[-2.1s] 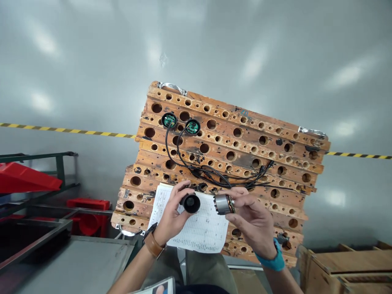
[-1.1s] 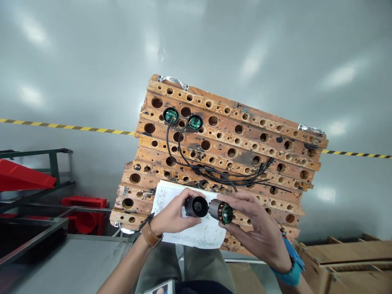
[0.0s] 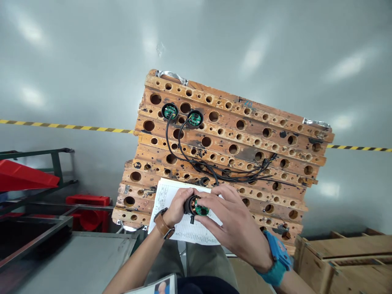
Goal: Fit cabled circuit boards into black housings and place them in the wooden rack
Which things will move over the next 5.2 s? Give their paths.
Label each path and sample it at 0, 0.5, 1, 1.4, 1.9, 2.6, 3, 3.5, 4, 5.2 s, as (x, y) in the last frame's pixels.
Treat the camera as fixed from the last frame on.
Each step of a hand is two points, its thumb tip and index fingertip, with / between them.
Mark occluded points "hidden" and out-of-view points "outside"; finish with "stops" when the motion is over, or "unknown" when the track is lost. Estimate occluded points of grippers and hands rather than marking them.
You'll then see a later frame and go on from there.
black cylindrical housing: (191, 205) (190, 209) (192, 208) (194, 211) (191, 197) (199, 187) (196, 186) stops
cabled green circuit board with motor core: (200, 207) (197, 210) (196, 208) (196, 212) (195, 199) (202, 189) (199, 192) stops
left hand: (194, 187)/(200, 199) (194, 189)/(198, 204) (195, 187)/(200, 205) (197, 190)/(201, 205) (192, 177)/(194, 189) (194, 166)/(200, 178) (194, 191)/(197, 174) (197, 190)/(201, 174) (195, 189)/(202, 175) (197, 194)/(200, 176)
right hand: (197, 212)/(197, 205) (194, 217)/(193, 213) (203, 214)/(197, 211) (203, 220)/(198, 216) (192, 210)/(194, 204) (194, 193)/(196, 185) (197, 193)/(193, 186) (206, 190)/(202, 187) (202, 184)/(202, 192) (201, 191)/(190, 174)

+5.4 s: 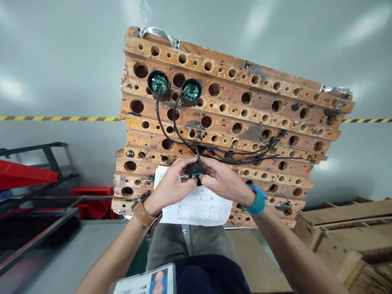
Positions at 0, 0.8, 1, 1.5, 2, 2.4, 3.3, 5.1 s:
black cylindrical housing: (195, 171) (195, 173) (194, 171) (224, 159) (229, 110) (223, 106) (209, 96) (220, 99)
cabled green circuit board with motor core: (197, 176) (194, 175) (194, 173) (226, 159) (233, 108) (224, 104) hidden (221, 98)
black cylindrical housing: (159, 83) (159, 83) (159, 83) (159, 83) (159, 83) (159, 83) (152, 90) (156, 154)
left hand: (196, 180)/(201, 159) (195, 178)/(204, 163) (195, 178)/(203, 165) (237, 181)/(214, 151) (206, 142)/(214, 138) (185, 139)/(192, 133) (165, 95)/(156, 74) (144, 161)/(152, 154)
right hand: (202, 175)/(188, 164) (200, 176)/(189, 168) (199, 175)/(188, 164) (215, 165)/(208, 145) (232, 117)/(212, 108) (230, 105)/(207, 109) (204, 96)/(188, 60) (164, 155)/(162, 163)

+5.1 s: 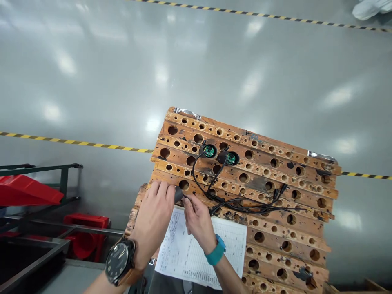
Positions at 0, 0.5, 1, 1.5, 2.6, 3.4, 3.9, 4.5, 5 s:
black cylindrical housing: (177, 194) (170, 207) (175, 217) (177, 204) (171, 214) (177, 215) (186, 218) (178, 223) (180, 224)
cabled green circuit board with motor core: hidden hidden (183, 215) hidden hidden (190, 217) (202, 223) (211, 222) (206, 222)
left hand: (166, 200)/(173, 194) (170, 208)/(174, 201) (182, 218)/(183, 206) (168, 201)/(171, 192) (173, 217)/(171, 206) (185, 222)/(186, 205) (190, 223)/(195, 208) (193, 224)/(192, 210) (197, 226)/(196, 211)
right hand: (184, 196)/(178, 203) (181, 207)/(178, 208) (193, 211)/(187, 215) (183, 201)/(181, 210) (186, 210)/(181, 213) (204, 216)/(199, 222) (220, 220)/(215, 229) (231, 221)/(226, 228) (219, 217)/(220, 214)

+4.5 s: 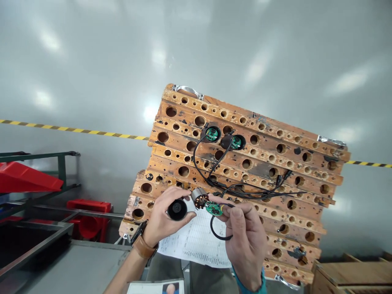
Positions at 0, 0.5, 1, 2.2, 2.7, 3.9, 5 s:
black cylindrical housing: (177, 210) (179, 210) (173, 209) (170, 214) (174, 218) (183, 215) (185, 216)
cabled green circuit board with motor core: (213, 208) (207, 208) (194, 210) (196, 206) (199, 209) (193, 228) (186, 223)
left hand: (192, 210)/(191, 196) (197, 213)/(196, 198) (191, 211)/(187, 199) (189, 215)/(184, 203) (193, 219)/(189, 207) (194, 219)/(192, 195) (198, 231)/(193, 196)
right hand: (234, 207)/(228, 215) (221, 204)/(221, 200) (190, 223)/(191, 205) (197, 214)/(199, 202) (198, 211)/(200, 205) (202, 238)/(189, 236) (192, 226)/(177, 203)

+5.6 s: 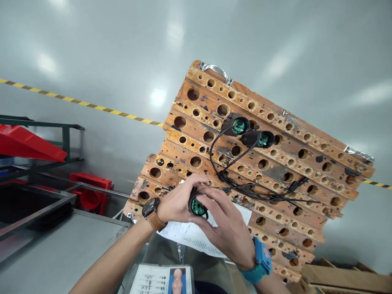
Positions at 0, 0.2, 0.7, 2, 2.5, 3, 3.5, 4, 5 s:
black cylindrical housing: (196, 203) (194, 193) (191, 186) (182, 182) (183, 185) (183, 185) (188, 167) (208, 111) (214, 112)
cabled green circuit board with motor core: (198, 206) (196, 197) (195, 196) (185, 184) (184, 189) (185, 190) (187, 168) (205, 109) (213, 112)
left hand: (208, 219)/(208, 182) (197, 199)/(203, 169) (191, 191)/(192, 169) (180, 187)/(189, 167) (178, 191)/(190, 171) (178, 190)/(188, 170) (183, 172)/(188, 152) (205, 110)/(206, 115) (213, 109)/(211, 116)
right hand: (193, 212)/(193, 198) (191, 200)/(189, 188) (192, 196)/(186, 183) (186, 186)/(178, 167) (186, 192)/(175, 172) (187, 189)/(176, 175) (210, 190)/(195, 163) (236, 158)/(227, 147) (256, 143)/(270, 119)

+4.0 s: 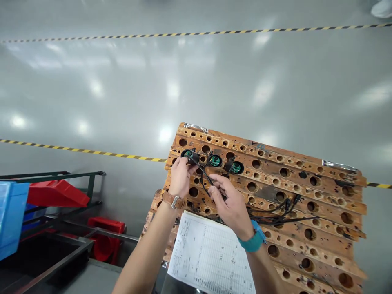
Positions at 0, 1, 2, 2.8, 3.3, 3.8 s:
black cylindrical housing: (189, 157) (196, 154) stops
cabled green circuit board with motor core: (187, 155) (196, 154) stops
left hand: (188, 156)/(189, 158) (195, 152)/(196, 156) (196, 158)/(197, 144) (224, 163)/(221, 147) (244, 176)/(246, 154) (245, 171)/(239, 152)
right hand: (212, 186)/(207, 178) (230, 172)/(234, 154) (231, 208)/(227, 207) (248, 206)/(241, 200) (283, 198)/(288, 205) (304, 218)/(335, 227)

